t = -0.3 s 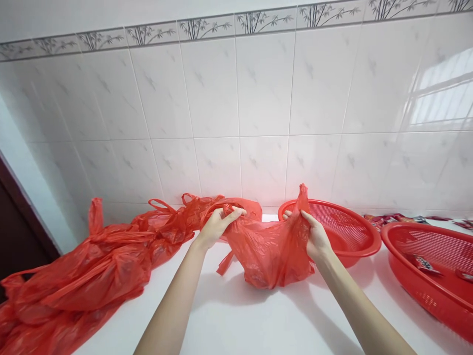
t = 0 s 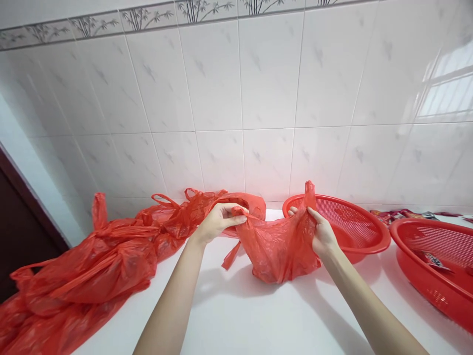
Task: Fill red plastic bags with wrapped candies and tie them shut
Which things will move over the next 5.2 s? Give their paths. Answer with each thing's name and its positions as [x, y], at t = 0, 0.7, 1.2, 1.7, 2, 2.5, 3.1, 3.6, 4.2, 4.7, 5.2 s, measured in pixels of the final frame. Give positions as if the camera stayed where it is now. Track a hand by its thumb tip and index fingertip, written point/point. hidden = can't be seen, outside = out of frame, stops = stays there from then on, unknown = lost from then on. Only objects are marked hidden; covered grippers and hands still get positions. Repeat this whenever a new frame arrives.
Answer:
red plastic bag filled with candies: [279, 248] [279, 239] [277, 229] [277, 242] [277, 242] [279, 243] [274, 245] [278, 246] [272, 232] [281, 238] [284, 250]
left hand: [250, 219]/[248, 217] [243, 189]/[242, 196] [241, 193]/[240, 195] [240, 195]/[237, 201] [240, 195]/[235, 197] [248, 202]/[246, 201] [241, 194]/[239, 184] [251, 215]/[239, 189] [245, 195]/[242, 199] [239, 188]/[234, 199] [262, 200]/[257, 207]
right hand: [303, 207]/[297, 206] [307, 194]/[303, 199] [315, 196]/[307, 194] [307, 202]/[301, 203] [309, 202]/[302, 201] [310, 203]/[302, 201] [312, 203]/[305, 200] [314, 204]/[304, 199] [304, 202]/[306, 203] [323, 192]/[311, 200] [303, 195]/[306, 212]

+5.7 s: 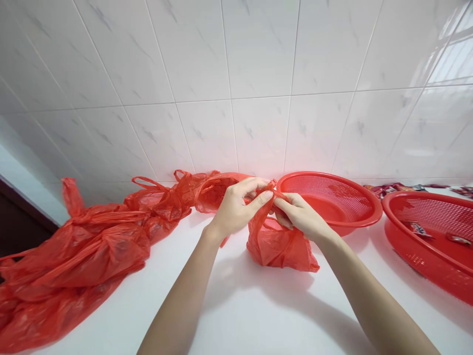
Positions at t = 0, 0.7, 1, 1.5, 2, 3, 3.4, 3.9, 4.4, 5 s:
red plastic bag filled with candies: [279, 243] [277, 243] [276, 241] [265, 239] [265, 238] [268, 233] [267, 245] [274, 244] [270, 257] [266, 255]
left hand: [272, 193]/[276, 192] [268, 195]/[255, 215] [278, 195]/[273, 222] [270, 185]/[267, 204] [252, 200]/[248, 193] [260, 190]/[261, 180] [267, 196]/[273, 179] [279, 207]/[278, 202] [269, 189]/[267, 198] [251, 177]/[248, 186]
right hand: [268, 196]/[282, 213] [277, 213]/[268, 214] [279, 211]/[269, 205] [270, 205]/[265, 205] [287, 222]/[286, 231] [279, 195]/[282, 198] [276, 196]/[273, 195] [275, 198]/[278, 201] [261, 229]/[254, 206] [250, 241]/[245, 229]

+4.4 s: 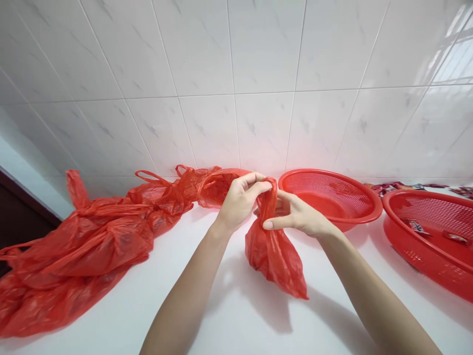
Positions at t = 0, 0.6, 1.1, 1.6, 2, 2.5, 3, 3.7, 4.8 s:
red plastic bag filled with candies: [273, 248] [271, 246] [271, 242] [272, 235] [269, 245] [269, 244] [265, 238] stops
left hand: [273, 184]/[271, 192] [257, 171]/[253, 180] [260, 173]/[260, 180] [255, 173]/[253, 182] [259, 176]/[256, 184] [263, 182]/[260, 188] [251, 176]/[252, 181] [247, 179]/[248, 179] [259, 183]/[256, 191]
right hand: [265, 222]/[258, 200] [254, 234]/[248, 223] [258, 214]/[252, 218] [270, 193]/[268, 202] [260, 229]/[266, 228] [254, 231]/[257, 227] [263, 213]/[254, 212] [271, 208]/[267, 203] [257, 229]/[253, 222]

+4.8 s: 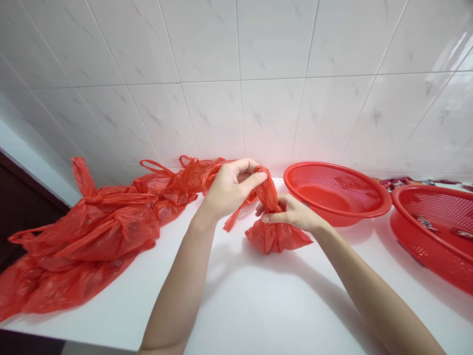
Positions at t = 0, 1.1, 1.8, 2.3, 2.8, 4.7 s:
red plastic bag filled with candies: [273, 229] [228, 197] [123, 186] [139, 172] [147, 190] [147, 190]
left hand: [267, 173]/[264, 182] [205, 126]/[203, 132] [133, 137]/[132, 136] [96, 116]/[94, 115] [119, 147]/[102, 130] [313, 324]/[325, 327]
right hand: [263, 220]/[259, 214] [307, 245]/[299, 242] [316, 245]/[315, 254] [315, 248]/[314, 257] [313, 251]/[314, 261] [344, 231]/[332, 229]

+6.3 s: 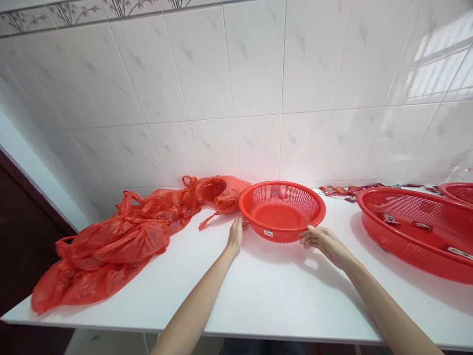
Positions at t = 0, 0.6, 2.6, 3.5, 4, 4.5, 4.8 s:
small red plastic colander: [282, 211] [281, 211] [313, 211] [314, 197] stops
large red plastic colander: [420, 229] [429, 229] [375, 221] stops
red plastic bag stuffed with spare bags: [222, 194] [222, 194] [222, 194] [240, 208] [239, 205] [239, 203] [238, 193]
crumpled empty red plastic bag: hidden hidden hidden hidden [241, 210] [238, 223] [235, 235]
left hand: [241, 214]/[245, 216] [246, 211]/[246, 223] [414, 254]/[415, 258] [260, 223]/[264, 219] [244, 218]/[237, 207] unknown
right hand: [308, 225]/[303, 238] [438, 238]/[429, 252] [337, 221]/[337, 237] [275, 232]/[270, 224] [266, 232]/[261, 216] [264, 236]/[262, 217] [266, 227]/[265, 229]

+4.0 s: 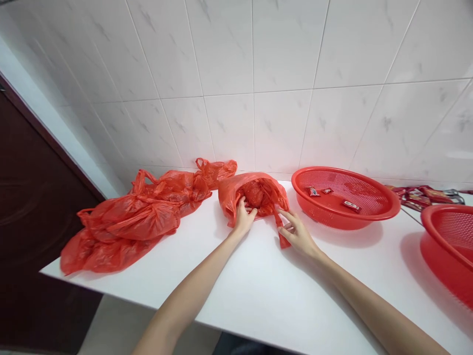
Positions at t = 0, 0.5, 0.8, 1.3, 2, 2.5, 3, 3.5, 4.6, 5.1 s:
red plastic bag stuffed with spare bags: [251, 195] [252, 194] [251, 184] stops
crumpled empty red plastic bag: [253, 199] [248, 214] [244, 229] [283, 243] [276, 257] [291, 251] [280, 232] [286, 236] hidden [280, 229]
right hand: [279, 228]/[275, 209] [276, 232]/[276, 211] [280, 224]/[279, 225] [288, 225]/[293, 228] [280, 230]/[282, 235] [298, 213]/[301, 222] [298, 212]/[291, 213] [291, 224]/[292, 209] [314, 228]/[301, 222] [297, 228]/[298, 238]

